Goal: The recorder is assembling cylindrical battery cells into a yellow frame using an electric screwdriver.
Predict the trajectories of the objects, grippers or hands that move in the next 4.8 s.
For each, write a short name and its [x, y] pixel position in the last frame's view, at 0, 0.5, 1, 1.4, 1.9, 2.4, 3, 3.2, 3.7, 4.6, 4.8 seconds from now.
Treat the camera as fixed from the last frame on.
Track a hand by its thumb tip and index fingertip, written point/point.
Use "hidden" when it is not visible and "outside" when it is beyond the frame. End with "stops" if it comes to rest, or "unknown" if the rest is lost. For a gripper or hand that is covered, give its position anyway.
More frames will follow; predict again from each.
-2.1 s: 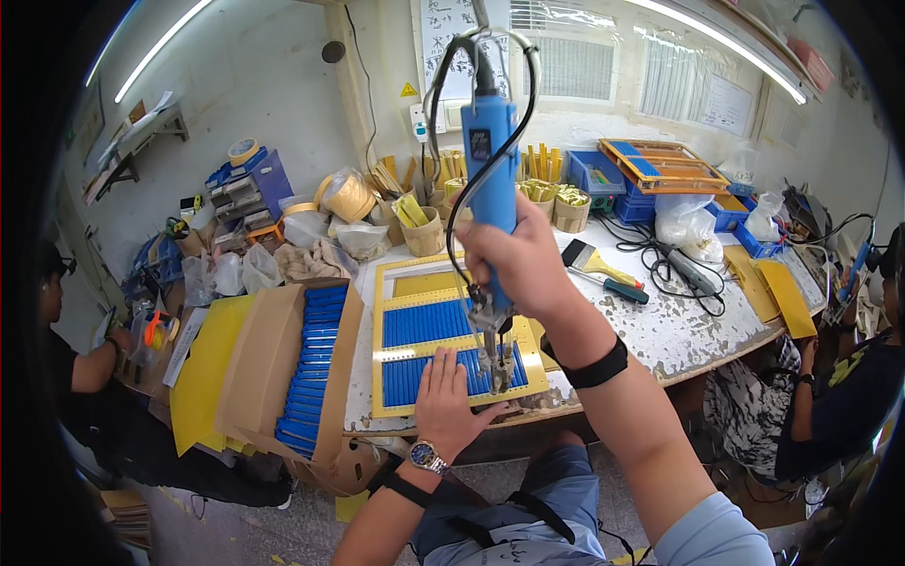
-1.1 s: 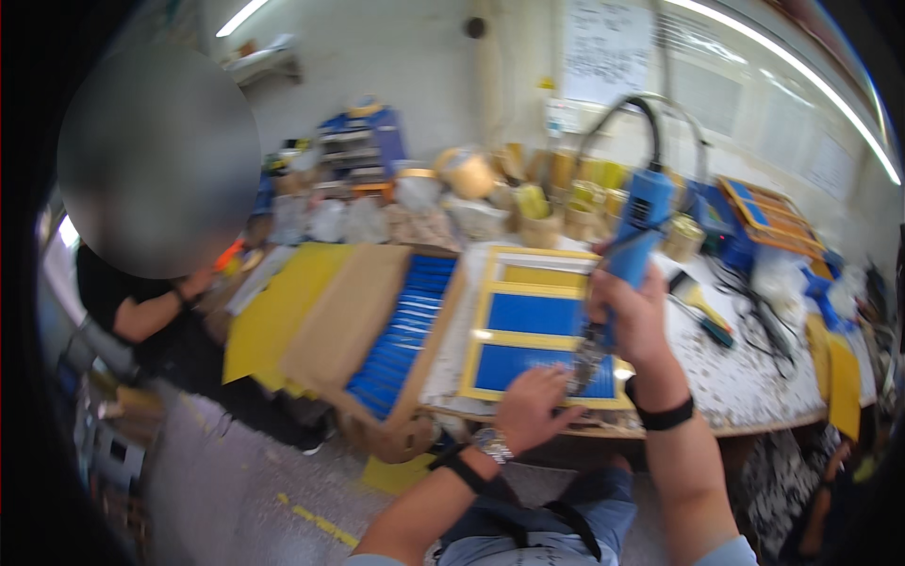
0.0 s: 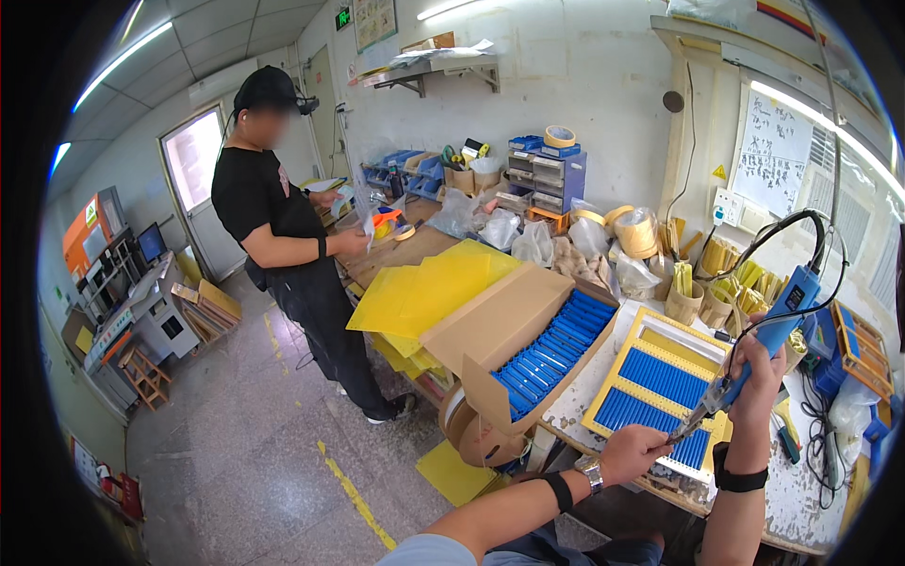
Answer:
blue electric screwdriver: [775, 330] [773, 330] [775, 332] [774, 333] [769, 335] [791, 342] [777, 345] [780, 345] [767, 346] [768, 353] [770, 354]
left hand: [669, 449]/[657, 450] [670, 451]/[656, 453] [671, 451]/[655, 452] [671, 451]/[656, 450] [664, 478]/[675, 423] [655, 461]/[664, 423] stops
right hand: [749, 336]/[751, 316] [750, 338]/[753, 316] [750, 338]/[752, 317] [748, 339]/[751, 318] [745, 342]/[747, 322] [768, 350]/[769, 330] [751, 354]/[754, 333] [754, 355]/[757, 336] [742, 350]/[747, 330] [739, 359]/[743, 345] [741, 362]/[744, 347]

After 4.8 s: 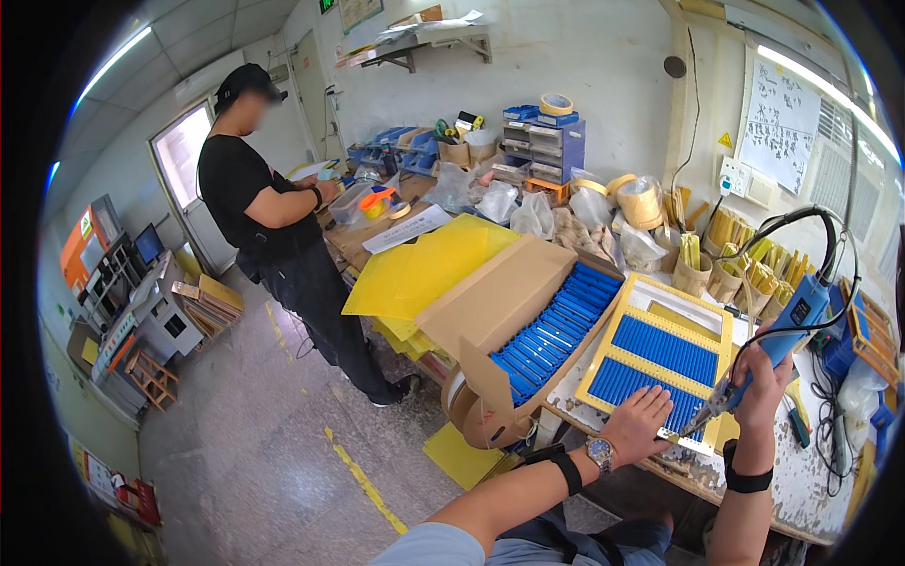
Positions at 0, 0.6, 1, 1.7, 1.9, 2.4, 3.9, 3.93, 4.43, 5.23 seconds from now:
blue electric screwdriver: [783, 337] [793, 320] [772, 322] [789, 341] [785, 342] [806, 298] [789, 345] [786, 341] [797, 316] [783, 334]
right hand: [753, 344]/[756, 328] [767, 328]/[768, 304] [744, 332]/[748, 309] [755, 349]/[761, 331] [752, 350]/[755, 336] [784, 305]/[782, 283] [759, 354]/[761, 337] [756, 352]/[759, 335] [774, 322]/[775, 303] [757, 343]/[760, 321]

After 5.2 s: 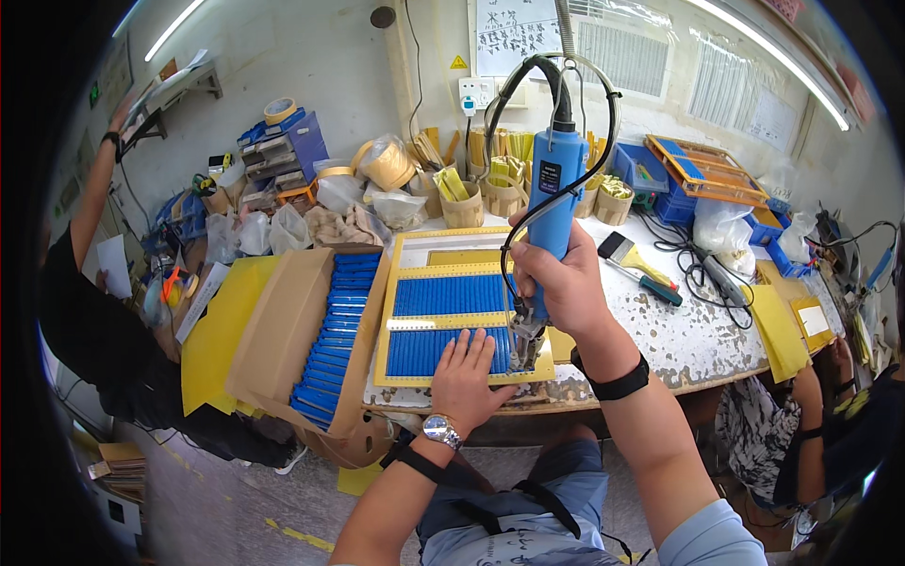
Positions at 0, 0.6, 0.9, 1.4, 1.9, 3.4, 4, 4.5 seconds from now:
blue electric screwdriver: [550, 224] [510, 240] [505, 218] [521, 231] [548, 223] [520, 223] [555, 228] [521, 241]
left hand: [512, 385]/[490, 340] [515, 385]/[489, 338] [521, 381]/[490, 336] [523, 384]/[491, 339] [517, 383]/[487, 339] [529, 383]/[497, 330] [522, 386]/[497, 337] [531, 384]/[503, 336]
right hand: [517, 250]/[514, 223] [527, 261]/[525, 242] [526, 232]/[522, 211] [542, 240]/[539, 216] [518, 246]/[516, 220] [541, 241]/[538, 218] [527, 250]/[532, 229] [543, 254]/[542, 232]

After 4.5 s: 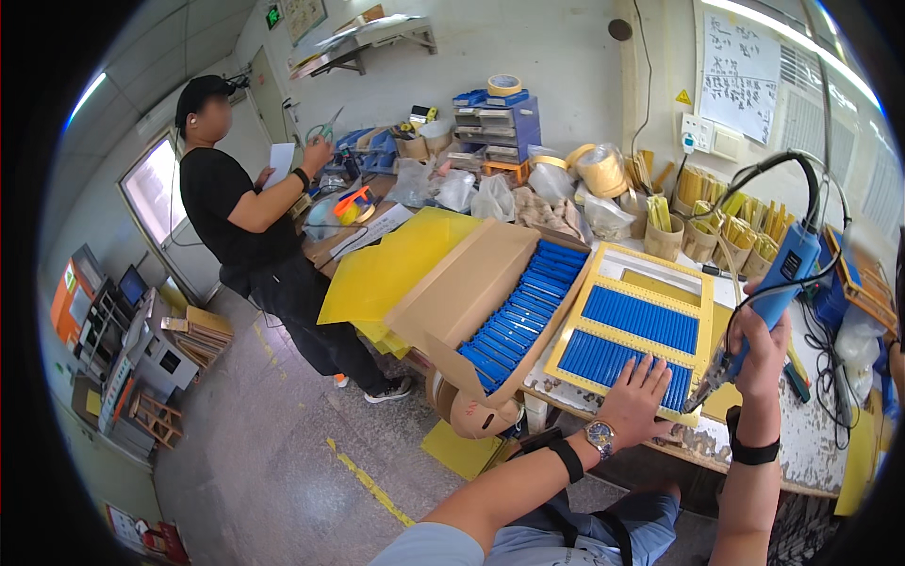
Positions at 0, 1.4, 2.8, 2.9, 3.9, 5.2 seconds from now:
blue electric screwdriver: [776, 293] [678, 118] stops
yellow frame with blue cells: [633, 333] [633, 333] [669, 369] [670, 371] [664, 394] [668, 390]
left hand: [669, 422]/[667, 369] [669, 417]/[665, 365] [625, 455]/[635, 419] [627, 449]/[634, 413] [598, 391]/[591, 348] [594, 365]/[579, 343]
right hand: [746, 307]/[747, 287] [705, 380]/[712, 361] [722, 423]/[732, 415] [724, 425]/[734, 416] [697, 471]/[687, 480] [688, 409]/[699, 392]

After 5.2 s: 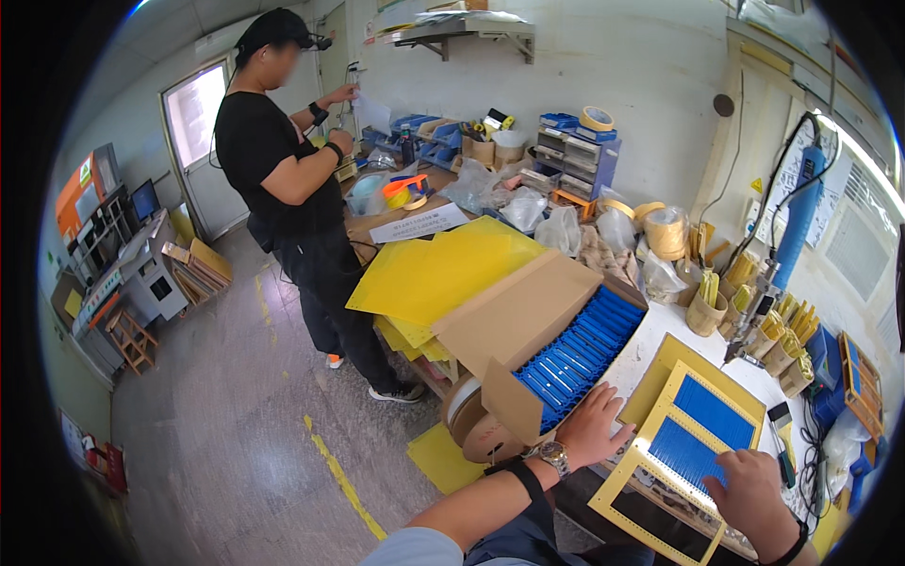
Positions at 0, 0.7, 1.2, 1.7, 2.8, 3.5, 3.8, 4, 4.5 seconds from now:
yellow frame with blue cells: [682, 460] [694, 438] stops
right hand: [710, 483]/[723, 469] [607, 338]/[615, 330] [608, 317]/[613, 309] [605, 319]/[609, 305] [600, 319]/[611, 308] [596, 321]/[603, 313] [595, 329]/[603, 314] [598, 328]/[606, 315] [597, 326]/[597, 323]

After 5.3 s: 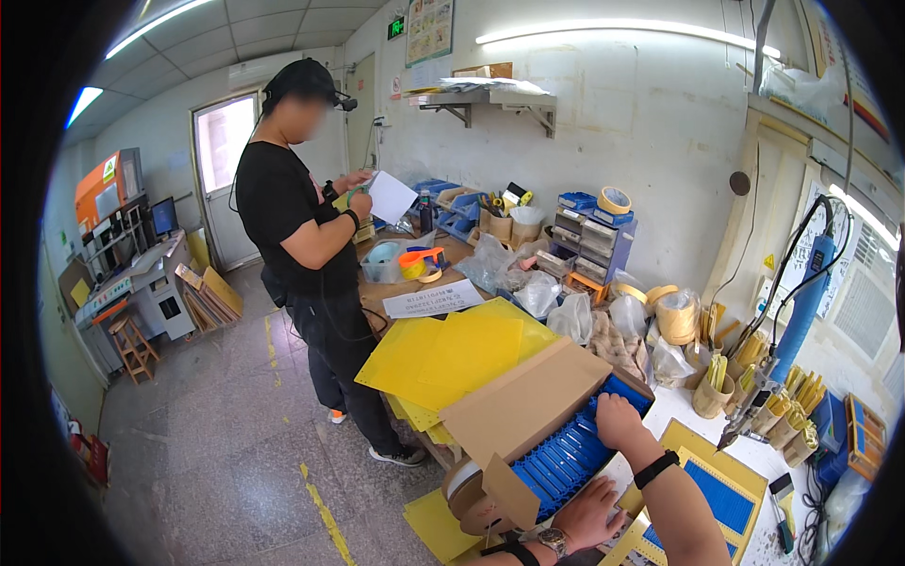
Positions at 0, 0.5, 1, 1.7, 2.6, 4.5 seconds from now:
handful of blue cylindrical cells: [595, 412] [586, 418] [585, 413] [585, 417] [582, 420] [558, 447]
right hand: [602, 415]/[603, 409] [589, 431]/[594, 417] [586, 430]/[592, 413] [588, 433]/[595, 419] [591, 428]/[593, 423] [564, 466]/[571, 449]

